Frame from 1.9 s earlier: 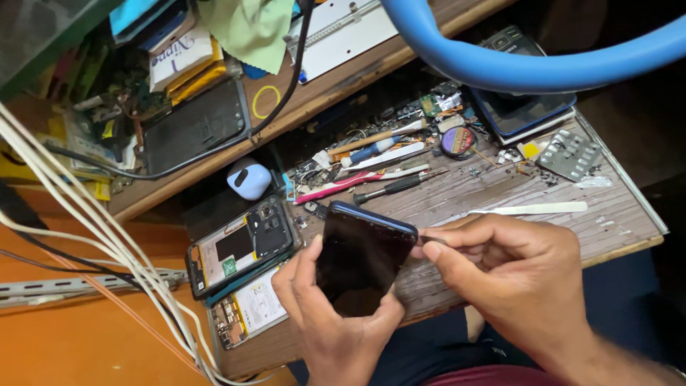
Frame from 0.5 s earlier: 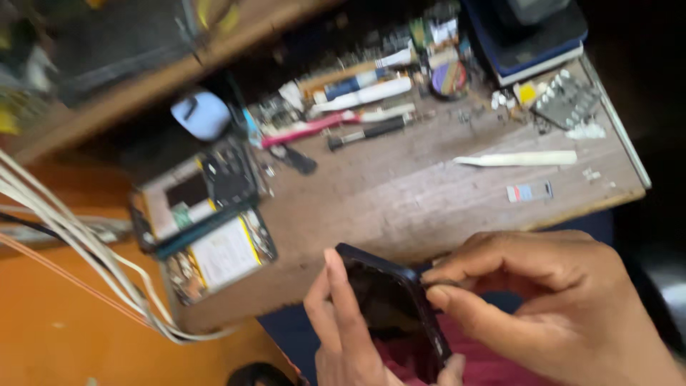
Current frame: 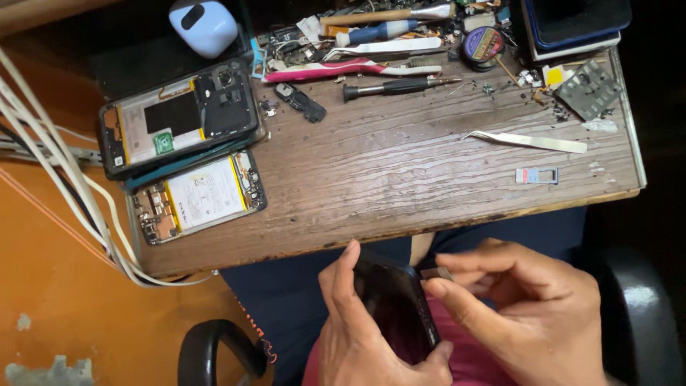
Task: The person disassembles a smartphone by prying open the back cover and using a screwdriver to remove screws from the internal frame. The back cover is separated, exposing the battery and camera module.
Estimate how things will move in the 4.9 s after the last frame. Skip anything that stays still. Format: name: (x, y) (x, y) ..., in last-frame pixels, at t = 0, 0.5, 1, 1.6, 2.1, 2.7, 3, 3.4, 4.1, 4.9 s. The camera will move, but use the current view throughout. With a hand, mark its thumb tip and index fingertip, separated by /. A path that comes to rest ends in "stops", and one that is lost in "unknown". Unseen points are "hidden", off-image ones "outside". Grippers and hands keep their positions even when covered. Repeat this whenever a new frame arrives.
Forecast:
smartphone body with black screen: (394, 313) (388, 305) (394, 303) (398, 306) (399, 304) (401, 299) stops
blue phone back cover: (399, 307) (390, 299) (396, 297) (400, 299) (400, 297) (403, 292) stops
thin metal pry blade: (436, 274) (435, 278) (436, 270) (436, 265) (452, 264) (458, 268) (458, 264) (453, 265) (442, 262) (429, 255)
left hand: (442, 347)/(343, 243) (431, 331)/(339, 251) (414, 327)/(352, 263) (412, 329)/(353, 260) (415, 329)/(353, 254) (419, 331)/(353, 247) (418, 337)/(357, 250) (416, 337)/(355, 248) (421, 337)/(355, 249) (424, 335)/(360, 250)
right hand: (442, 292)/(446, 264) (443, 289)/(454, 275) (442, 275)/(457, 268) (438, 269)/(454, 279) (457, 274)/(466, 268) (475, 275)/(478, 255) (469, 269)/(468, 245) (464, 274)/(466, 246) (462, 270)/(462, 244) (444, 272)/(448, 253)

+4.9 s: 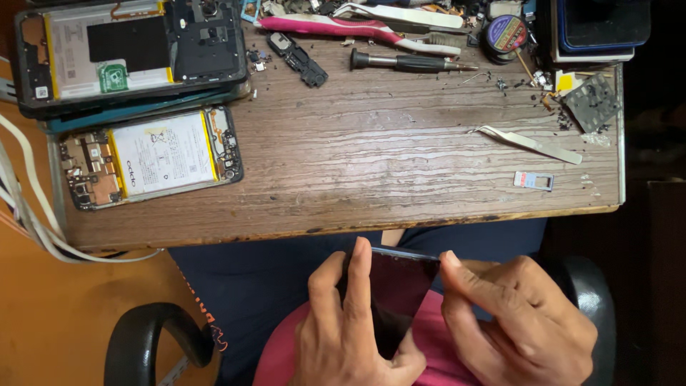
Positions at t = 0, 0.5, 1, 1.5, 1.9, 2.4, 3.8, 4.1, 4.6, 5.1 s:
smartphone body with black screen: (393, 298) (394, 303) (396, 303) (398, 305) (396, 302) (402, 299) (389, 216) (376, 211) (361, 214) (360, 211)
blue phone back cover: (396, 291) (396, 296) (399, 296) (401, 298) (398, 295) (405, 292) (402, 208) (392, 204) (394, 187) (403, 176)
thin metal pry blade: (444, 262) (458, 265) (453, 275) (453, 278) (449, 271) (467, 270) (482, 134) stops
left hand: (402, 332)/(355, 244) (402, 335)/(350, 244) (396, 334)/(351, 245) (396, 334)/(358, 250) (399, 337)/(358, 247) (398, 330)/(358, 242) (415, 247)/(357, 107) (397, 239)/(379, 112) (305, 168)/(377, 111) (289, 163)/(374, 112)
right hand: (443, 275)/(456, 258) (456, 274)/(454, 250) (460, 279)/(469, 261) (466, 291)/(467, 267) (459, 287)/(464, 277) (480, 273)/(492, 254) (418, 304)/(413, 206) (401, 306)/(410, 185) (411, 294)/(411, 188) (433, 284)/(420, 192)

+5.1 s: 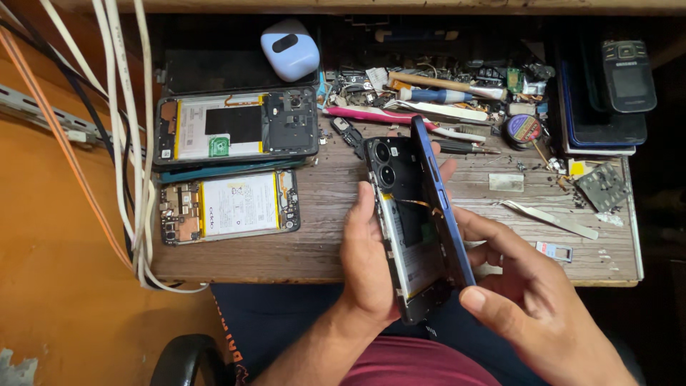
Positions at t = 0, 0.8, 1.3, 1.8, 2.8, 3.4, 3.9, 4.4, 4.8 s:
smartphone body with black screen: (407, 229) (402, 205) (402, 201) (403, 200) (397, 203) (397, 204) (397, 205) (400, 203) (446, 191)
blue phone back cover: (443, 206) (437, 189) (433, 182) (432, 183) (412, 197) (418, 194) (417, 197) (431, 204) (457, 201)
left hand: (356, 183)/(424, 153) (365, 170)/(418, 153) (362, 157)/(421, 131) (360, 154)/(438, 139) (359, 160)/(415, 124) (357, 162)/(414, 124) (357, 154)/(420, 117) (365, 147)/(415, 162) (418, 176)/(432, 150)
right hand: (466, 297)/(454, 222) (461, 263)/(440, 204) (456, 255)/(436, 199) (451, 263)/(436, 200) (416, 284)/(435, 200) (420, 282)/(439, 191) (417, 283)/(437, 184) (462, 216)/(439, 201) (479, 220)/(469, 197)

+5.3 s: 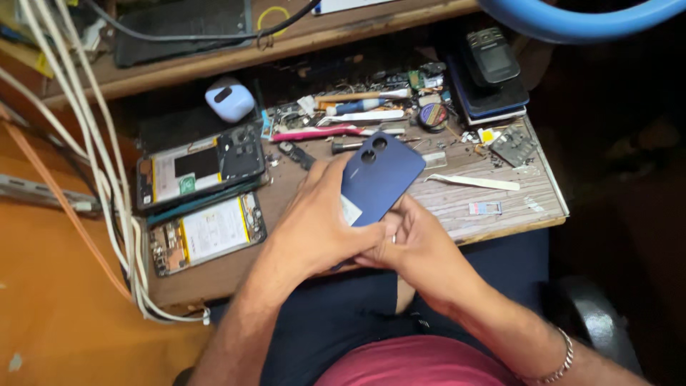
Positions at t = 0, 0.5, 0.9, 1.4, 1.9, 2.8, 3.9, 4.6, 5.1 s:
smartphone body with black screen: (367, 198) (363, 209) (366, 202) (367, 214) (367, 214) (350, 223) (360, 207) stops
blue phone back cover: (368, 196) (364, 201) (365, 191) (352, 177) (335, 171) (334, 176) (329, 161) (325, 152) (326, 149)
black precision screwdriver: (359, 145) (359, 145) (359, 145) (359, 145) (359, 145) (359, 145) (396, 120) (467, 101) (412, 125)
left hand: (381, 229)/(357, 152) (366, 242)/(360, 176) (358, 230)/(358, 166) (347, 189)/(356, 177) (331, 166)/(342, 194) (318, 190)/(333, 194) (339, 213)/(319, 177) (335, 210)/(307, 165) (332, 205)/(304, 161)
right hand: (362, 244)/(359, 201) (382, 246)/(357, 231) (392, 234)/(363, 226) (415, 238)/(380, 234) (410, 265)/(387, 237) (386, 243)/(377, 216) (398, 131)/(401, 110) (456, 119)/(487, 73) (410, 145)/(432, 100)

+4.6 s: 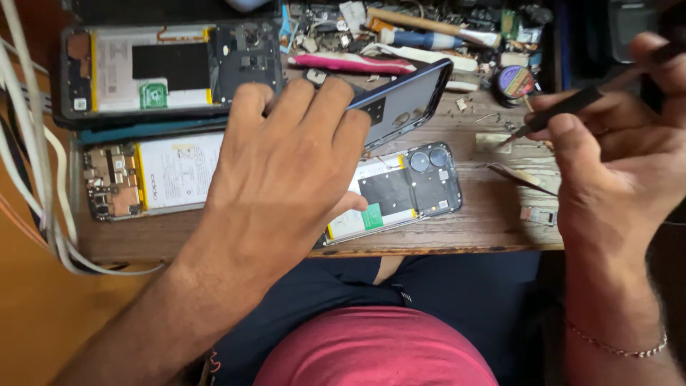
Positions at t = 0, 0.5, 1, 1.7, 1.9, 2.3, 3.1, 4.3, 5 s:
blue phone back cover: (375, 118) (377, 113) (372, 111) (369, 110) (367, 107) (371, 109) (364, 108) (366, 113) (368, 115)
black precision screwdriver: (584, 100) (510, 114) (483, 117) (472, 119) (472, 116) (450, 123) (432, 118) (442, 127) (462, 118)
left hand: (361, 205)/(347, 133) (357, 194)/(342, 124) (356, 188)/(340, 123) (346, 158)/(334, 119) (348, 175)/(334, 118) (347, 184)/(335, 119) (345, 190)/(332, 114) (351, 205)/(333, 126) (357, 212)/(337, 132)
right hand: (557, 120)/(634, 69) (485, 138)/(587, 98) (457, 142)/(545, 89) (450, 144)/(529, 84) (449, 143)/(531, 84) (440, 140)/(491, 86) (448, 117)/(464, 67) (445, 117)/(473, 49) (460, 135)/(491, 56)

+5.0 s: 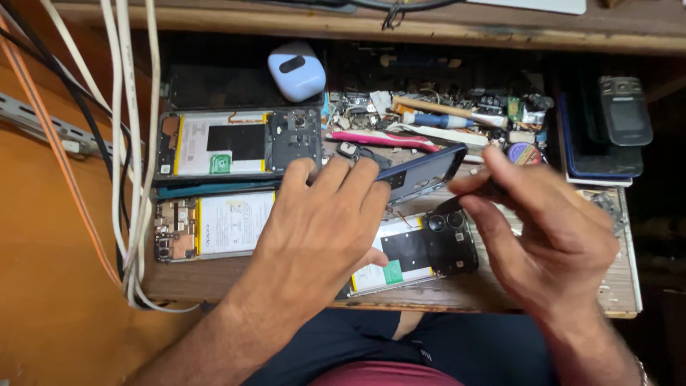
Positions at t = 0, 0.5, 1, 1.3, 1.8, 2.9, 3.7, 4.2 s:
black precision screwdriver: (474, 195) (472, 212) (477, 203) (509, 199) (512, 198) (499, 202) stops
right hand: (474, 205)/(496, 149) (463, 219)/(480, 164) (458, 218)/(494, 152) (499, 204)/(554, 141) (500, 203)/(550, 141) (497, 204)/(507, 156) (496, 208)/(515, 154) (508, 201)/(532, 144)

